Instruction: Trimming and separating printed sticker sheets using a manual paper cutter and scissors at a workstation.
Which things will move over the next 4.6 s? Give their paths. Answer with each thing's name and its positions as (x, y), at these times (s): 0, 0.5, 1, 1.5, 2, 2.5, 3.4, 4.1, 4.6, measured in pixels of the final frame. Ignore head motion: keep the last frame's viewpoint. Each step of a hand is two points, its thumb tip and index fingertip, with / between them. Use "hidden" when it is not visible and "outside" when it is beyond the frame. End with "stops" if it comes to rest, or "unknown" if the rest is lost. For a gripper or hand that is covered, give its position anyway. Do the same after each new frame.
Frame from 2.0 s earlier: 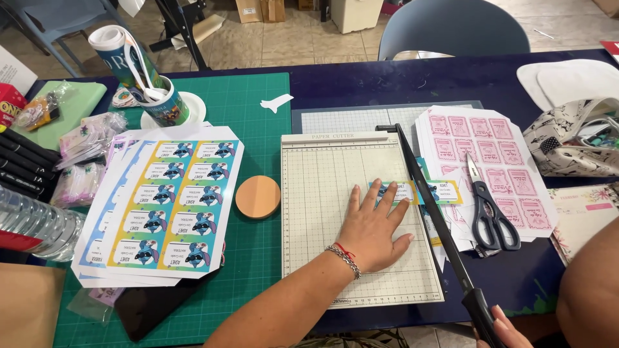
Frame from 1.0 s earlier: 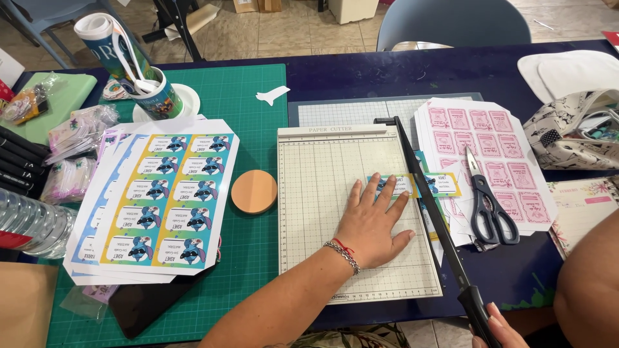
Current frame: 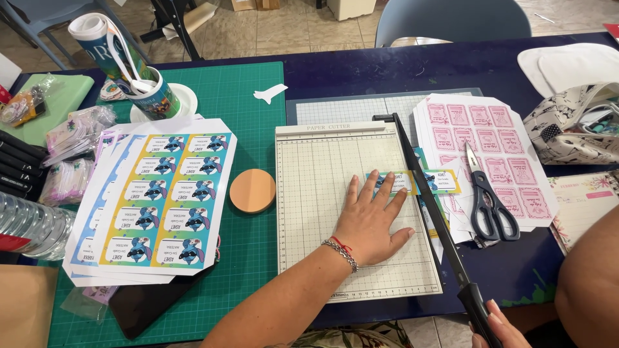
blue and yellow sticker strip: (413, 183) (413, 182) (391, 188) (384, 184) (365, 175) (337, 151) (329, 147) stops
blue and yellow sticker label: hidden hidden (444, 184) (442, 174) (431, 157) hidden hidden hidden hidden
blue and yellow sticker strip: hidden hidden hidden hidden hidden hidden (333, 165) (317, 168) (317, 175)
blue and yellow sticker strip: hidden hidden hidden hidden hidden hidden (336, 183) (322, 190) (322, 190)
left hand: (414, 229)/(404, 189) (420, 234)/(406, 189) (415, 230)/(411, 193) (394, 216)/(385, 188) (378, 203)/(371, 178) (362, 182)/(354, 159) (325, 189)/(322, 149) (317, 172)/(317, 151) (390, 222)/(415, 182)

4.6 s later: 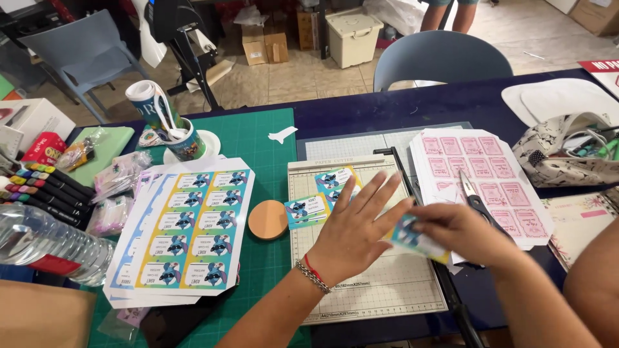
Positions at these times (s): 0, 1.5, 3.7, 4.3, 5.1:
blue and yellow sticker strip: (411, 235) (356, 248) (418, 218) (419, 218) (401, 220)
left hand: (390, 240)/(408, 202) (345, 270)/(351, 252) (419, 273)/(416, 228) stops
right hand: (419, 228)/(405, 214) (482, 276)/(481, 253) outside/(486, 325) outside/(484, 323) outside/(474, 324)

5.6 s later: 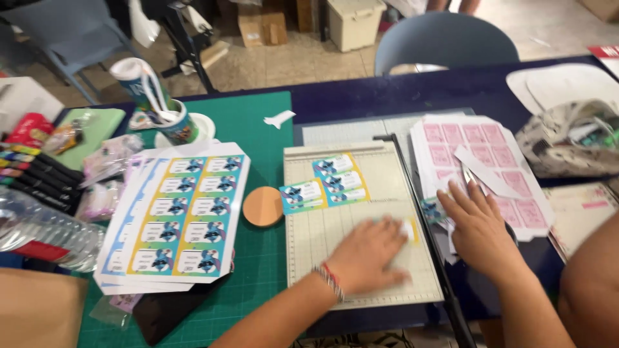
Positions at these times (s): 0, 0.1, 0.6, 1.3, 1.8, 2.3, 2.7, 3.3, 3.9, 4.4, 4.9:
black paper cutter blade arm: (429, 237) (429, 237) (429, 237) (429, 237) (429, 237) (436, 232) (446, 243) (440, 238) (436, 235) stops
blue and yellow sticker strip: (399, 230) (401, 275) (342, 168) hidden hidden hidden hidden hidden hidden hidden hidden
blue and yellow sticker label: (440, 209) (437, 208) (439, 214) (327, 161) (325, 173) stops
blue and yellow sticker strip: (322, 189) (322, 189) (322, 189) (315, 186) (313, 177) (369, 261) (402, 241) (420, 224) stops
left hand: (414, 278)/(409, 233) (403, 311)/(401, 278) (339, 172)/(353, 164) (302, 198)/(289, 187) (296, 183)/(295, 177) (359, 271)/(364, 258) (404, 284)/(402, 243) (421, 263)/(415, 225) (423, 263)/(417, 225) stops
right hand: (466, 231)/(439, 193) (466, 225)/(436, 199) (443, 221)/(440, 190) (344, 154)/(342, 136) (471, 262)/(463, 243) (480, 341)/(481, 297) (499, 317)/(506, 284) unknown

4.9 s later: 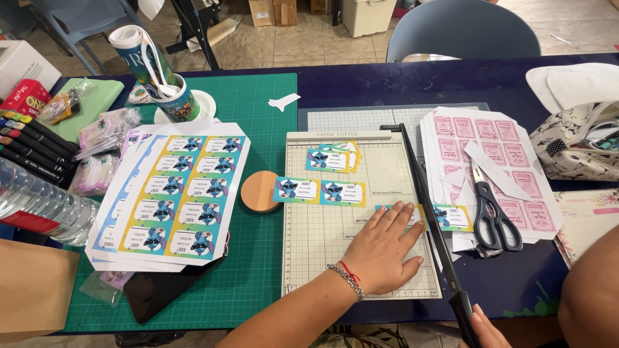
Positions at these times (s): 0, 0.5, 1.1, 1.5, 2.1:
blue and yellow sticker strip: (424, 217) (399, 216) (402, 219) (403, 293) (332, 154)
blue and yellow sticker label: hidden (452, 219) (452, 219) (446, 222) (501, 212)
left hand: (422, 260)/(422, 223) (423, 260)/(423, 222) (426, 262)/(424, 224) (406, 310)/(413, 300) (319, 154)/(326, 132)
right hand: (461, 343)/(472, 312) (468, 339)/(475, 291) (475, 279)/(477, 245) (470, 250)/(446, 219) (496, 219)/(493, 205)

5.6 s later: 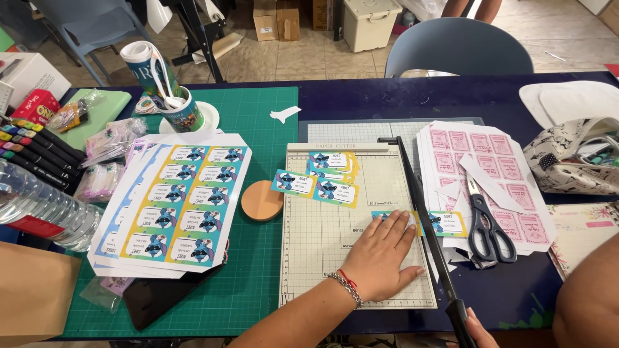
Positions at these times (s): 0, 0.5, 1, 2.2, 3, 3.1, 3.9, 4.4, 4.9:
black paper cutter blade arm: (432, 242) (434, 242) (436, 242) (430, 238) (430, 238) (430, 238) (430, 238) (448, 234) (441, 239)
blue and yellow sticker strip: (420, 223) (420, 222) (419, 222) (395, 300) (332, 162) (332, 162) hidden hidden hidden
blue and yellow sticker label: hidden hidden hidden (449, 230) (504, 238) (451, 186) (330, 166) stops
blue and yellow sticker strip: (314, 188) (314, 188) (314, 188) (314, 188) (318, 187) (320, 190) (350, 244) (388, 243) (416, 227)
left hand: (424, 268)/(414, 226) (427, 269)/(415, 225) (426, 268)/(416, 225) (391, 309)/(401, 312) (307, 173)/(292, 147) (308, 183)/(292, 173) (346, 261)/(350, 238) (390, 278)/(390, 241) (420, 266)/(414, 226)

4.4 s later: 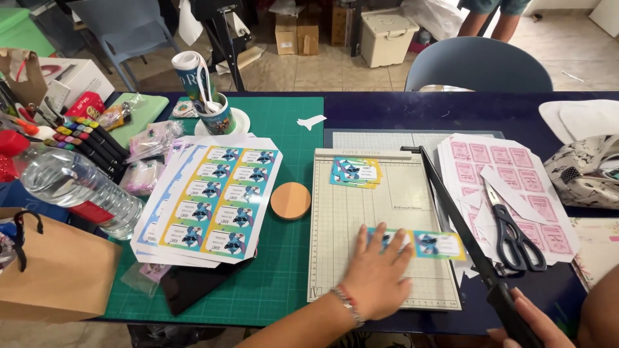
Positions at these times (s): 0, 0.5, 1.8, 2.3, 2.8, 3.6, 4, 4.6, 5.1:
black paper cutter blade arm: (469, 242) (461, 247) hidden (455, 248) (455, 248) (455, 246) (456, 246) (451, 250) (451, 250)
blue and yellow sticker strip: (413, 244) (440, 231) (442, 228) (441, 228) (441, 228) (440, 228) (441, 228) (419, 227) (416, 291)
left hand: (415, 278)/(413, 243) (443, 269)/(436, 231) (445, 265)/(437, 229) (446, 265)/(437, 228) (446, 264)/(437, 228) (445, 265)/(439, 231) (446, 265)/(440, 231) (445, 266)/(439, 231) (409, 296)/(417, 301)
right hand: (504, 344)/(517, 299) outside/(500, 317) unknown

